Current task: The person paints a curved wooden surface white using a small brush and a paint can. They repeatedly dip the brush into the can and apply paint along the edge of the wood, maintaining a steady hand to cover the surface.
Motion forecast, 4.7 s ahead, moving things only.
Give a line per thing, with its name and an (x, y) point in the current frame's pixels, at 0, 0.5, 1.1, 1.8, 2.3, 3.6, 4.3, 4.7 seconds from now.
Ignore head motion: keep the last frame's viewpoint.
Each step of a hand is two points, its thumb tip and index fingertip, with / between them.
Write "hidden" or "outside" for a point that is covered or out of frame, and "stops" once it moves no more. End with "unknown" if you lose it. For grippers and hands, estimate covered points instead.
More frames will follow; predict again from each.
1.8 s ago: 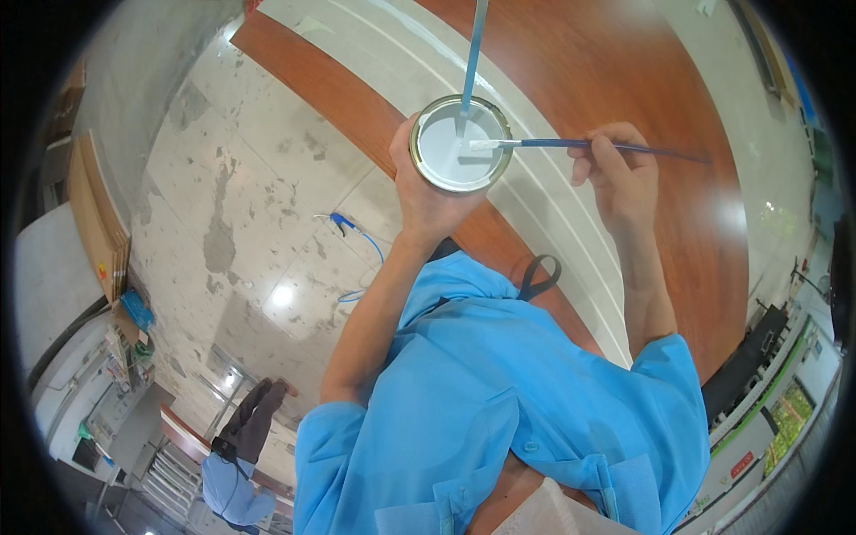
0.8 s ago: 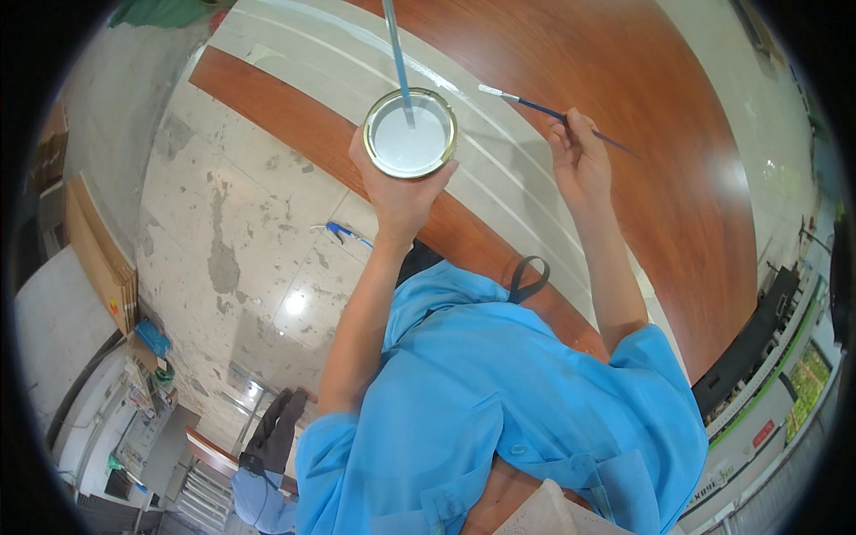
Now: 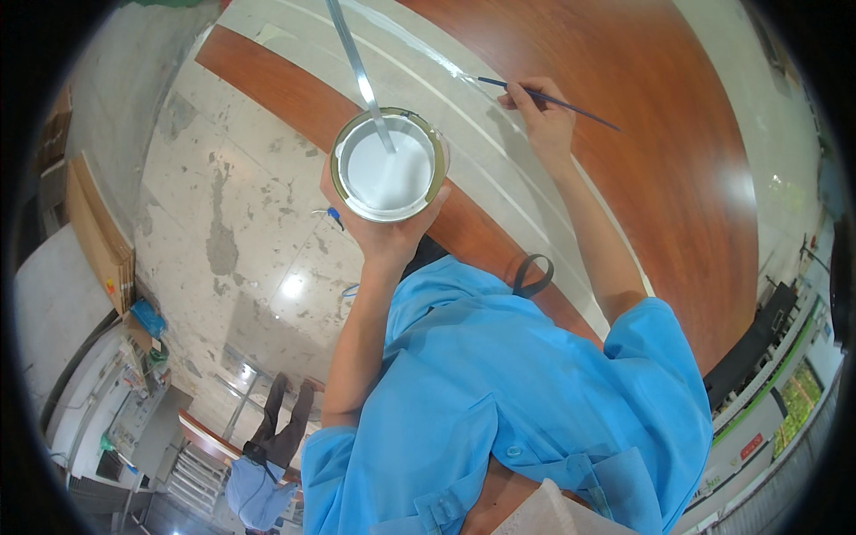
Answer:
open can of white paint with stirring stick: (388, 165) (394, 164) (397, 162) (402, 162) (403, 162) (415, 154) (401, 153) (406, 150)
thin dark blue paintbrush: (542, 96) (570, 124) (600, 161) (606, 145) (570, 70) (583, 82) outside outside
left hand: (446, 188)/(340, 147) (451, 190)/(349, 148) (453, 190)/(350, 145) (458, 188)/(357, 147) (458, 185)/(357, 152) (473, 178)/(371, 146) (465, 169)/(354, 146) (472, 170)/(352, 142)
right hand: (514, 85)/(513, 84) (544, 114)/(544, 115) (575, 151)/(576, 153) (581, 141)/(583, 145) (541, 72)/(546, 76) (567, 92)/(573, 99) outside outside

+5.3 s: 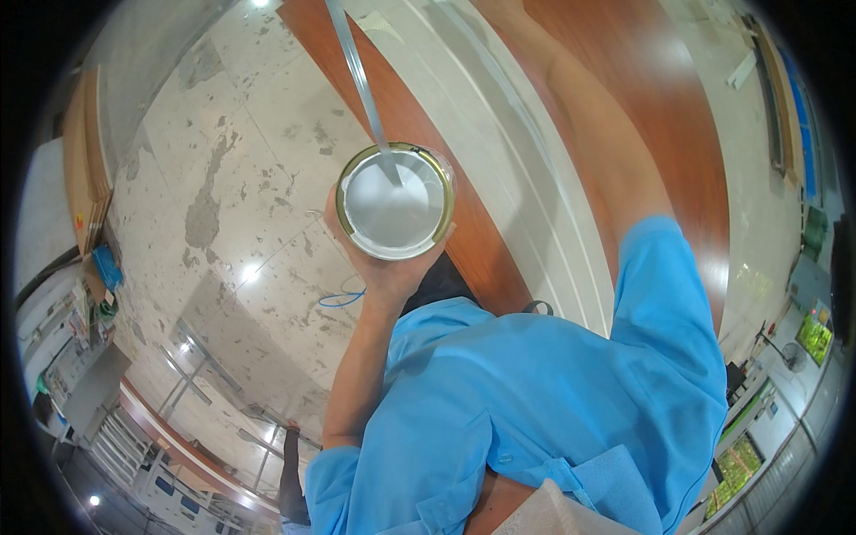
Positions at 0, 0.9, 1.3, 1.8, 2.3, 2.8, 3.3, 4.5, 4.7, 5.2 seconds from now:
open can of white paint with stirring stick: (395, 201) (400, 202) (395, 202) (373, 186) (379, 187) (386, 198) (404, 217) (397, 207) (394, 211) (439, 224)
thin dark blue paintbrush: (505, 39) (567, 69) outside outside outside (544, 8) (592, 115) (518, 72) (512, 68) (570, 273)
left hand: (448, 231)/(345, 184) (458, 232)/(352, 183) (454, 227)/(339, 188) (435, 209)/(313, 178) (443, 211)/(319, 175) (446, 221)/(337, 180) (450, 249)/(364, 192) (447, 239)/(360, 183) (439, 240)/(358, 189) (470, 256)/(408, 196)
right hand: outside (551, 77)/(558, 87) outside outside outside (524, 6)/(527, 14) (572, 112)/(573, 118) (503, 82)/(507, 86) (499, 66)/(502, 70) (516, 270)/(513, 259)

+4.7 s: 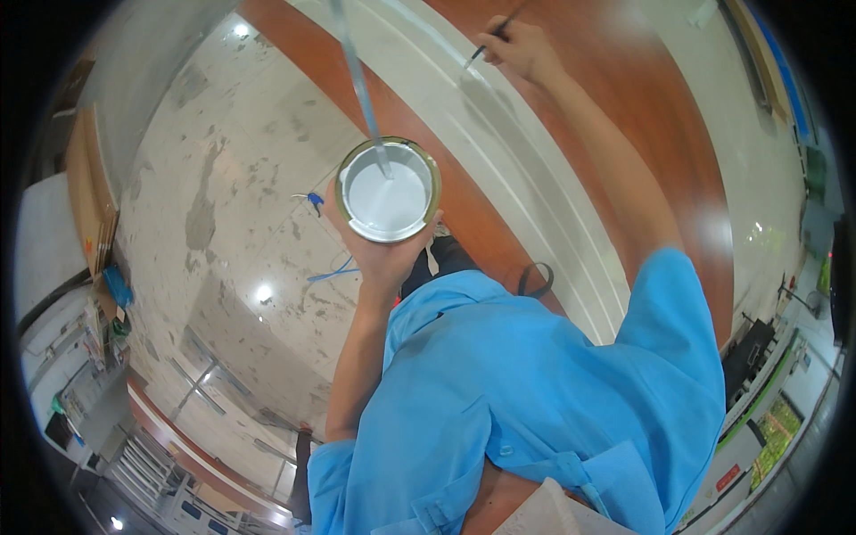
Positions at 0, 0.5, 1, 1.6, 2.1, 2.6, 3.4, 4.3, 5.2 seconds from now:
open can of white paint with stirring stick: (388, 190) (439, 198) (449, 206) (463, 194) (473, 183) (482, 166) (477, 145) (424, 145) (433, 154)
thin dark blue paintbrush: (494, 35) (597, 225) (605, 203) (594, 202) (610, 213) (617, 195) (591, 162) (548, 97) (582, 153)
left hand: (441, 216)/(346, 170) (476, 230)/(401, 170) (479, 228)/(409, 177) (492, 227)/(426, 166) (504, 220)/(440, 155) (508, 202)/(447, 136) (507, 181)/(447, 124) (468, 176)/(390, 124) (476, 186)/(399, 133)
right hand: (480, 34)/(483, 39) (536, 230)/(531, 219) (571, 204)/(565, 197) (585, 198)/(573, 192) (594, 213)/(587, 200) (603, 193)/(598, 185) (608, 153)/(605, 159) (525, 84)/(526, 87) (561, 143)/(564, 146)

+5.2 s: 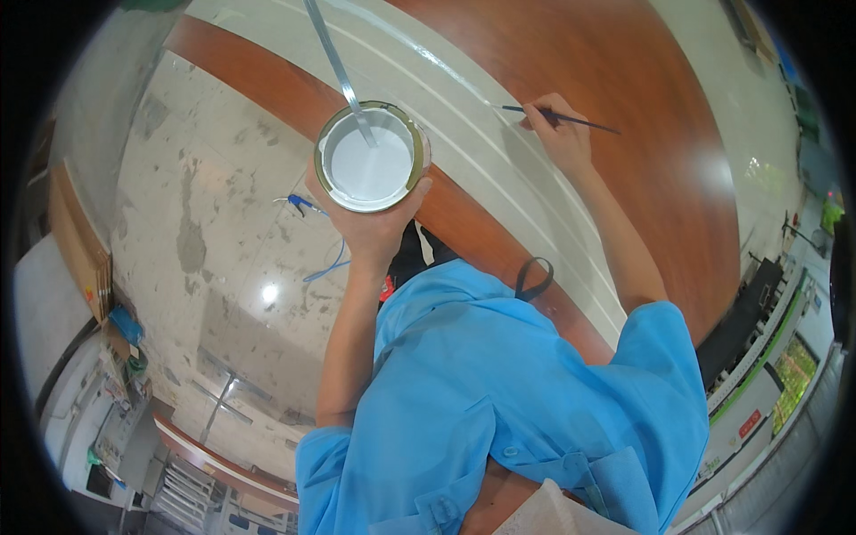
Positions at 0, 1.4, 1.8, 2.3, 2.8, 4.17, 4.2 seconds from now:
open can of white paint with stirring stick: (370, 156) (322, 161) (300, 174) stops
thin dark blue paintbrush: (554, 116) (476, 10) outside outside (525, 106) outside outside
left hand: (428, 181)/(328, 143) (384, 174)/(278, 156) (362, 182)/(260, 173) (360, 186)/(257, 176) (367, 195)/(268, 173) (361, 192)/(261, 173) (361, 192)/(260, 173)
right hand: (528, 108)/(531, 111) (446, 18)/(455, 21) outside (407, 4)/(415, 7) (503, 107)/(512, 111) outside outside

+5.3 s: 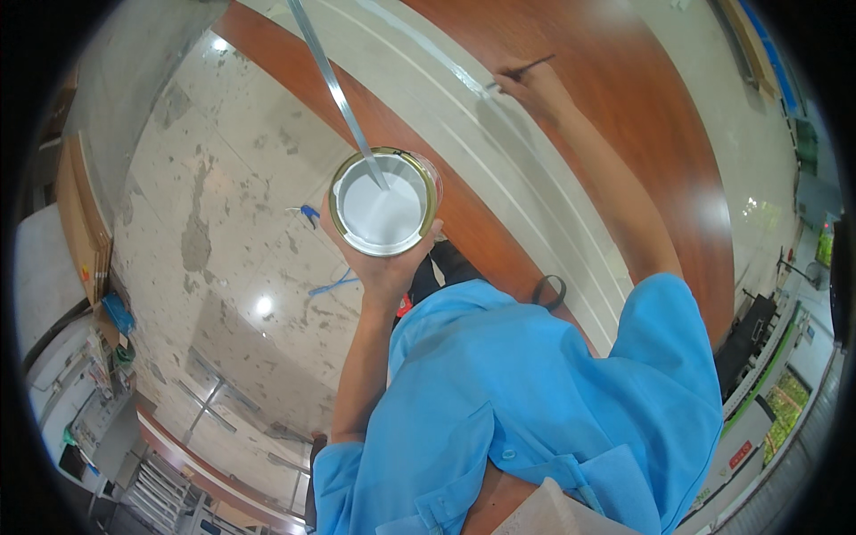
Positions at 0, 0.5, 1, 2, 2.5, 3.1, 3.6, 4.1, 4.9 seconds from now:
open can of white paint with stirring stick: (384, 202) (402, 205) (403, 206) (420, 204) (419, 197) (417, 183) (415, 182) (404, 195) (403, 194)
thin dark blue paintbrush: (518, 72) (530, 100) (523, 94) (577, 225) (559, 179) (548, 194) (572, 155) (562, 134) (602, 194)
left hand: (440, 225)/(341, 184) (453, 232)/(363, 184) (454, 230)/(360, 185) (459, 235)/(375, 171) (458, 230)/(375, 170) (461, 218)/(376, 158) (463, 211)/(377, 159) (457, 223)/(365, 174) (457, 224)/(367, 171)
right hand: (497, 76)/(497, 79) (512, 102)/(515, 107) (508, 96)/(509, 98) (495, 232)/(493, 220) (565, 166)/(554, 169) (564, 189)/(554, 182) (573, 149)/(569, 144) (536, 124)/(534, 118) (580, 184)/(580, 183)

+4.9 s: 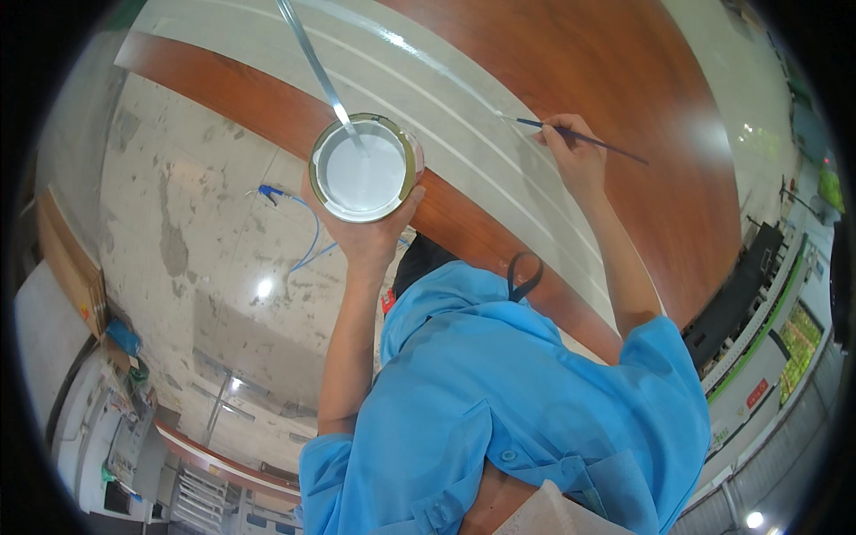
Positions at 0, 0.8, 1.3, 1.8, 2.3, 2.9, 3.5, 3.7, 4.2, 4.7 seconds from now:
open can of white paint with stirring stick: (364, 167) (354, 174) (330, 178) (330, 181) (320, 183) (327, 173) (332, 170) (328, 172) (327, 190) (351, 214)
thin dark blue paintbrush: (572, 134) (522, 48) outside (519, 67) (460, 14) (466, 27) (490, 33) (511, 42) (510, 43) (527, 107)
left hand: (423, 187)/(324, 153) (416, 187)/(310, 164) (395, 192)/(285, 173) (388, 196)/(286, 173) (381, 195)/(277, 177) (388, 191)/(284, 165) (392, 186)/(285, 162) (388, 188)/(284, 163) (385, 204)/(281, 182) (401, 226)/(311, 207)
right hand: (548, 126)/(548, 126) (492, 55)/(493, 51) (427, 9)/(430, 6) (497, 79)/(500, 76) (426, 24)/(432, 21) (431, 37)/(439, 36) (461, 39)/(466, 41) (480, 50)/(486, 52) (478, 55)/(484, 55) (507, 107)/(511, 107)

